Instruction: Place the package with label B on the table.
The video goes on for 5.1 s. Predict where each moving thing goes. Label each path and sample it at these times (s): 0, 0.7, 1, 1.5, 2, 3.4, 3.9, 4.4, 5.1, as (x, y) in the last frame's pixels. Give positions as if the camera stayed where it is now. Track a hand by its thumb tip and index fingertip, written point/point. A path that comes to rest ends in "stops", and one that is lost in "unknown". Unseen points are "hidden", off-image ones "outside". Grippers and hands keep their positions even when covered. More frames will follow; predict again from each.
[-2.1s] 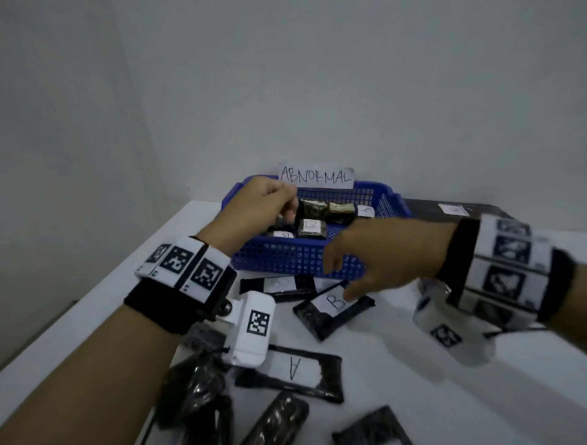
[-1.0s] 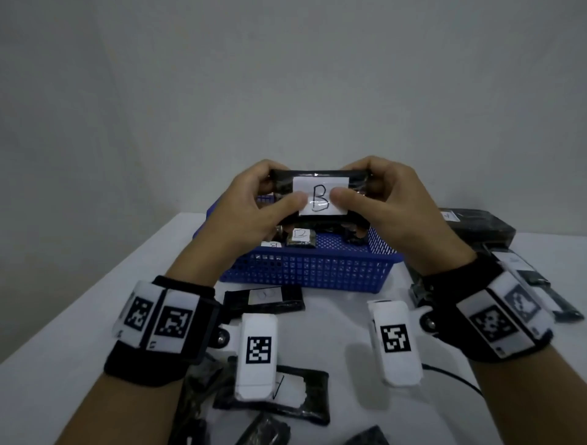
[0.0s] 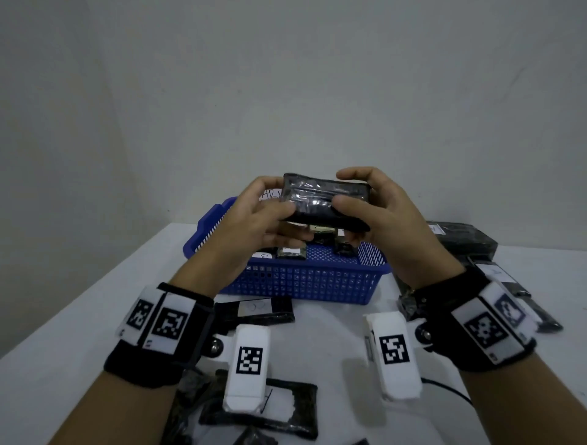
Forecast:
wide black package labeled B: (325, 201) (315, 199) (313, 199) (324, 208) (334, 195) (316, 207) (305, 205) (308, 199) (514, 302)
left hand: (293, 197)/(297, 184) (302, 193)/(288, 193) (298, 195)/(292, 176) (295, 209)/(295, 188) (294, 177)/(324, 177) (323, 245)/(312, 169) (310, 216)/(301, 169) (308, 209)/(287, 170) (471, 328)/(465, 284)
right hand: (332, 198)/(336, 179) (329, 197)/(328, 196) (334, 209)/(334, 195) (338, 198)/(355, 174) (310, 214)/(349, 157) (324, 200)/(301, 213) (307, 237)/(317, 188) (315, 234)/(323, 184) (516, 327)/(497, 275)

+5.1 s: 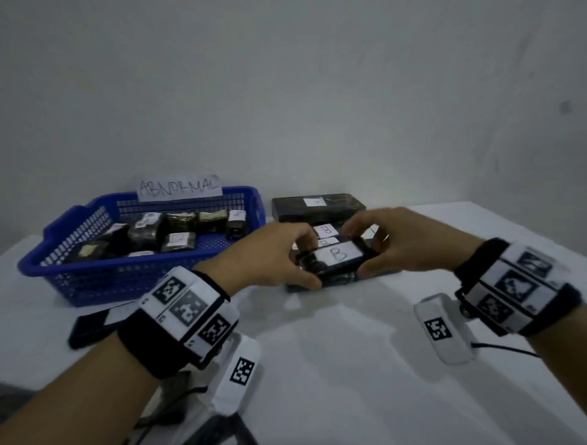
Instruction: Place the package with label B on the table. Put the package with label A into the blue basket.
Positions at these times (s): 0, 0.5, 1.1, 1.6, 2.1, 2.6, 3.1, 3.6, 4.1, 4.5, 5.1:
wide black package labeled B: (338, 256) (330, 297) hidden hidden (290, 300) stops
small camouflage package with red A label: hidden hidden hidden outside (19, 243) (61, 216) (95, 201) (111, 202) (97, 198) (95, 196) (111, 191)
left hand: (321, 284)/(320, 247) (313, 322)/(310, 288) (115, 272)/(102, 276) outside (19, 239)/(44, 234) (56, 189)/(93, 215) (97, 198)/(108, 199) (111, 212)/(103, 190) (96, 210)/(100, 183) (94, 198)/(92, 171) (88, 196)/(102, 175)
right hand: (356, 275)/(342, 235) (348, 315)/(337, 284) (137, 341)/(141, 308) outside (44, 231)/(64, 230) (79, 205)/(85, 220) (113, 204)/(114, 198) (133, 203)/(131, 194) (122, 186)/(124, 179) (123, 201)/(122, 179) (133, 184)/(143, 172)

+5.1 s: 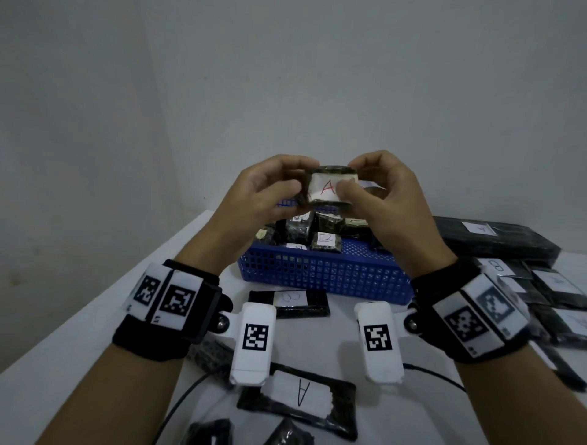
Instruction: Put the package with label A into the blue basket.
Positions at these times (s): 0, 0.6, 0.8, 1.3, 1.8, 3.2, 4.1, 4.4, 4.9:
small camouflage package with red A label: (330, 187) (328, 186) (324, 191) (318, 188) (331, 197) (326, 195) (357, 228) (352, 236) (358, 239)
left hand: (300, 189)/(316, 171) (307, 174)/(317, 188) (309, 197)/(311, 185) (316, 206)/(309, 167) (313, 177)/(319, 176) (303, 198)/(311, 181) (318, 194)/(325, 201) (317, 197)/(326, 205) (313, 176)/(321, 185)
right hand: (338, 182)/(346, 172) (319, 202)/(335, 166) (333, 183)/(333, 167) (333, 177)/(332, 166) (329, 208)/(332, 187) (330, 200)/(339, 172) (357, 239)/(350, 215) (353, 250)/(354, 231) (340, 202)/(347, 194)

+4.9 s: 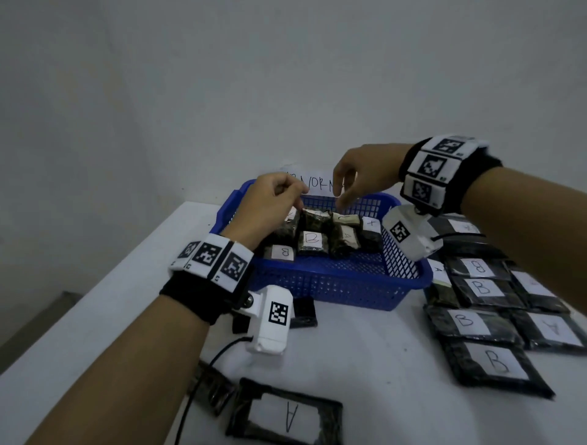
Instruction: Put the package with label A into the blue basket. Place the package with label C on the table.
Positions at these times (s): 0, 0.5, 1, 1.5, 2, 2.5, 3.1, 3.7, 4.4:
long black package with blue-lettered label: (275, 314) (275, 314) (266, 326) (305, 230) (354, 215) (344, 217) (344, 225) (347, 219) (354, 214)
left hand: (301, 181)/(309, 191) (255, 238)/(261, 259) (243, 286)/(234, 295) (269, 227)/(278, 220) (330, 215)/(324, 205) (326, 216)/(323, 219) (329, 226)/(322, 190) (324, 217)/(323, 214) (324, 223)/(323, 199)
right hand: (329, 209)/(337, 198) (290, 327)/(286, 305) (277, 340)/(275, 319) (318, 234)/(321, 216) (368, 219)/(376, 208) (367, 220)/(375, 233) (361, 224)/(363, 211) (365, 220)/(360, 215) (373, 218)/(388, 196)

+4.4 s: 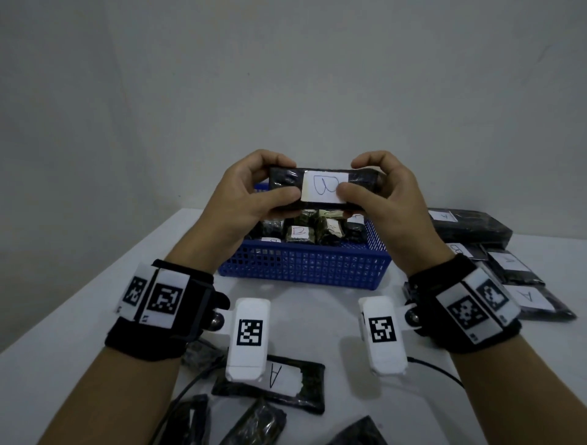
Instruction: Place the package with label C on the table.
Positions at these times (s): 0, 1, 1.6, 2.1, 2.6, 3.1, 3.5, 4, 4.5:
long black package with blue-lettered label: (325, 186) (327, 193) (318, 179) (307, 198) (313, 195) (311, 180) (304, 189) (362, 200) (565, 306)
left hand: (296, 192)/(294, 170) (312, 205)/(313, 187) (307, 223)/(307, 177) (301, 179)/(315, 186) (305, 221)/(308, 187) (289, 184)/(306, 173) (294, 200)/(295, 185) (371, 209)/(368, 191) (523, 315)/(507, 275)
right hand: (340, 187)/(352, 168) (318, 185)/(354, 143) (338, 166)/(309, 175) (292, 245)/(325, 153) (323, 186)/(336, 152) (358, 153)/(338, 161) (333, 181)/(340, 169) (384, 208)/(382, 167) outside/(577, 297)

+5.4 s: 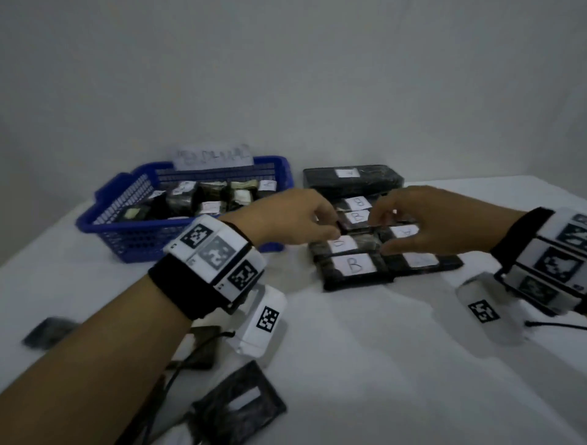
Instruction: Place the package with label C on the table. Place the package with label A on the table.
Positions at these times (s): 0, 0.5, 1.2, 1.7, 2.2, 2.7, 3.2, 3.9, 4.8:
slim dark package labeled A: (51, 333) (51, 333) (45, 196) (131, 154) (129, 147) (120, 145) (129, 147) (110, 144) (120, 140)
left hand: (344, 232)/(340, 223) (68, 304)/(85, 278) (95, 212)/(72, 195) (148, 161)/(146, 145) (148, 151)/(142, 135) (149, 151)/(145, 141) (142, 145)/(140, 132) (141, 143)/(144, 141) (142, 138)/(138, 123)
right hand: (378, 250)/(370, 228) (78, 311)/(91, 289) (126, 189)/(134, 202) (172, 164)/(178, 151) (174, 148)/(179, 148) (178, 142)/(177, 146) (177, 150)/(179, 132) (175, 145)/(175, 147) (157, 163)/(194, 109)

